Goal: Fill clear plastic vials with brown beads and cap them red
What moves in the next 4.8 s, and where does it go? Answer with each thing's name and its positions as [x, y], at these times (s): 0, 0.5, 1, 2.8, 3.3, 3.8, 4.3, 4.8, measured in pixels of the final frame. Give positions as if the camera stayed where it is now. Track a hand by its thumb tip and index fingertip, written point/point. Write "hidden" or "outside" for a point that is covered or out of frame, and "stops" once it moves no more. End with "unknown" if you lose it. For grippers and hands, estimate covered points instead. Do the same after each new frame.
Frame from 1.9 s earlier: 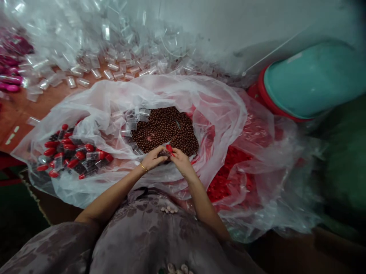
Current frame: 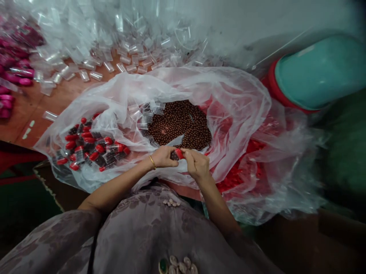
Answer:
clear plastic vial: [174, 155] [171, 166] hidden hidden hidden hidden hidden hidden
red vial cap: [180, 154] [175, 164] hidden hidden hidden hidden hidden hidden
handful of red caps: hidden hidden hidden hidden [213, 138] [223, 128] [214, 121] hidden
white plastic bag of brown beads: [167, 131] [167, 131] [155, 130] [155, 128] [158, 129] [161, 130] stops
left hand: [176, 163]/[176, 161] [172, 170]/[172, 167] unknown
right hand: [187, 152]/[178, 147] [177, 145]/[165, 139] [218, 148]/[223, 142] unknown

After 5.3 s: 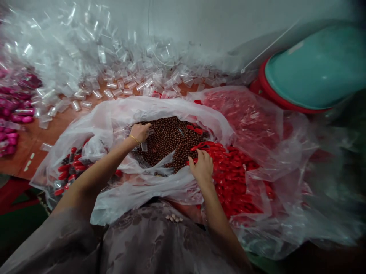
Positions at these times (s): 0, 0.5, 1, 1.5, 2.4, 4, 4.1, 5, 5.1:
clear plastic vial: hidden [161, 152] [156, 157] [164, 133] [167, 152] [169, 139] [170, 142] [176, 172] [176, 177]
red vial cap: hidden hidden hidden hidden [189, 144] [183, 137] [180, 137] [181, 172] [180, 178]
left hand: [148, 133]/[150, 127] [162, 155]/[160, 154] [158, 157]/[157, 158] [168, 131]/[166, 132] [169, 156]/[170, 155] [173, 143]/[173, 139] [173, 146]/[173, 142] [177, 178]/[177, 173] [177, 182]/[177, 177]
right hand: [190, 155]/[194, 149] [166, 148]/[163, 146] [146, 136]/[148, 129] [210, 155]/[206, 152] [187, 147]/[186, 141] [184, 142]/[182, 133] [182, 143]/[179, 133] [188, 150]/[174, 148] [180, 151]/[169, 148]

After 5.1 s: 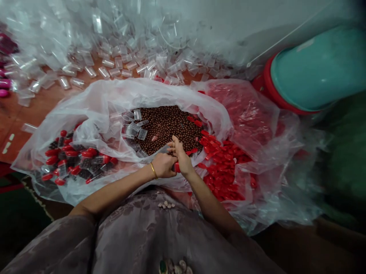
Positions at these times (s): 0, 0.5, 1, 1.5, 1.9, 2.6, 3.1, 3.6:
clear plastic vial: [173, 167] [143, 160] hidden hidden hidden hidden hidden hidden
red vial cap: [177, 167] [147, 158] hidden hidden hidden hidden hidden hidden
clear plastic vial: hidden hidden hidden [159, 122] [173, 118] [170, 136] [171, 149] [172, 164]
red vial cap: hidden hidden [187, 149] [185, 147] [188, 144] [178, 134] [178, 149] [175, 163]
left hand: [174, 171]/[174, 167] [146, 161]/[143, 161] [142, 129]/[138, 121] [163, 119]/[160, 121] [176, 121]/[173, 118] [175, 140]/[176, 135] [179, 158]/[176, 151] [172, 166]/[173, 162]
right hand: [180, 141]/[169, 137] [183, 144]/[182, 140] [187, 151]/[188, 148] [185, 150]/[186, 147] [188, 147]/[188, 146] [182, 140]/[178, 130] [181, 153]/[174, 148] [178, 141]/[169, 137]

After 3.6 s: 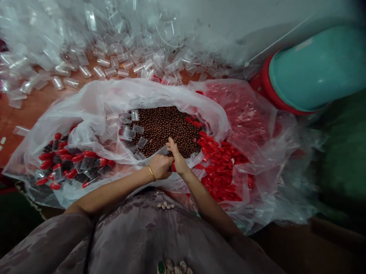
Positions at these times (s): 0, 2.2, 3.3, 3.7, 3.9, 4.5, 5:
clear plastic vial: hidden [171, 141] [175, 149] [179, 150] [175, 148] [176, 151] [171, 144]
red vial cap: hidden hidden [184, 145] [186, 145] [189, 146] [191, 149] [187, 139]
left hand: [170, 170]/[171, 165] [172, 146]/[174, 141] [178, 152]/[176, 152] [180, 155]/[179, 153] [178, 153]/[178, 149] [179, 157]/[179, 153] [176, 151]/[175, 145]

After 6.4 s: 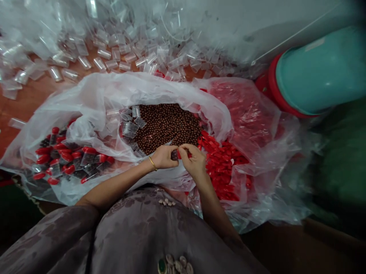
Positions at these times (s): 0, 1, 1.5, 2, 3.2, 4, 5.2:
clear plastic vial: [174, 155] [179, 164] [175, 167] [78, 162] hidden hidden hidden
red vial cap: [179, 154] [184, 163] [178, 167] [80, 156] hidden hidden hidden
clear plastic vial: hidden hidden hidden hidden [167, 115] [164, 129] [172, 143]
red vial cap: hidden hidden hidden hidden [186, 144] [175, 129] [180, 137]
left hand: [176, 161]/[177, 158] [180, 168]/[179, 164] [176, 170]/[175, 165] [95, 158]/[83, 159] [174, 116]/[172, 114] [166, 135]/[168, 127] [177, 148]/[178, 143]
right hand: [180, 148]/[177, 150] [190, 147]/[181, 148] [181, 144]/[171, 141] [199, 142]/[203, 140] [185, 144]/[185, 144] [174, 131]/[175, 130] [184, 142]/[179, 131]

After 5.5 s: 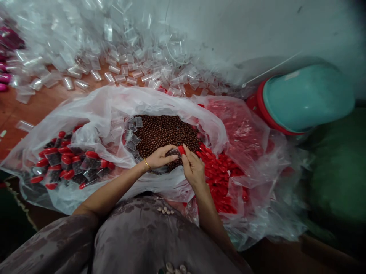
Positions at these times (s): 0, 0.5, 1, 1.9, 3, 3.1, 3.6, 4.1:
clear plastic vial: [174, 153] [176, 161] [176, 174] hidden hidden hidden hidden hidden
red vial cap: [182, 150] [182, 160] [181, 173] hidden hidden hidden hidden hidden
clear plastic vial: hidden hidden hidden hidden hidden [169, 132] [171, 135] [171, 156]
red vial cap: hidden hidden hidden hidden [195, 176] [195, 176] [205, 162] [179, 154]
left hand: [179, 157]/[179, 154] [184, 169]/[180, 164] [179, 180]/[178, 178] [96, 156]/[92, 144] [170, 140]/[166, 143] [174, 136]/[170, 137] [174, 140]/[173, 135] [176, 163]/[175, 158]
right hand: [184, 157]/[181, 144] [193, 156]/[181, 154] [190, 151]/[176, 145] [198, 169]/[203, 174] [197, 178]/[198, 173] [197, 177]/[197, 173] [202, 163]/[201, 159] [183, 153]/[175, 151]

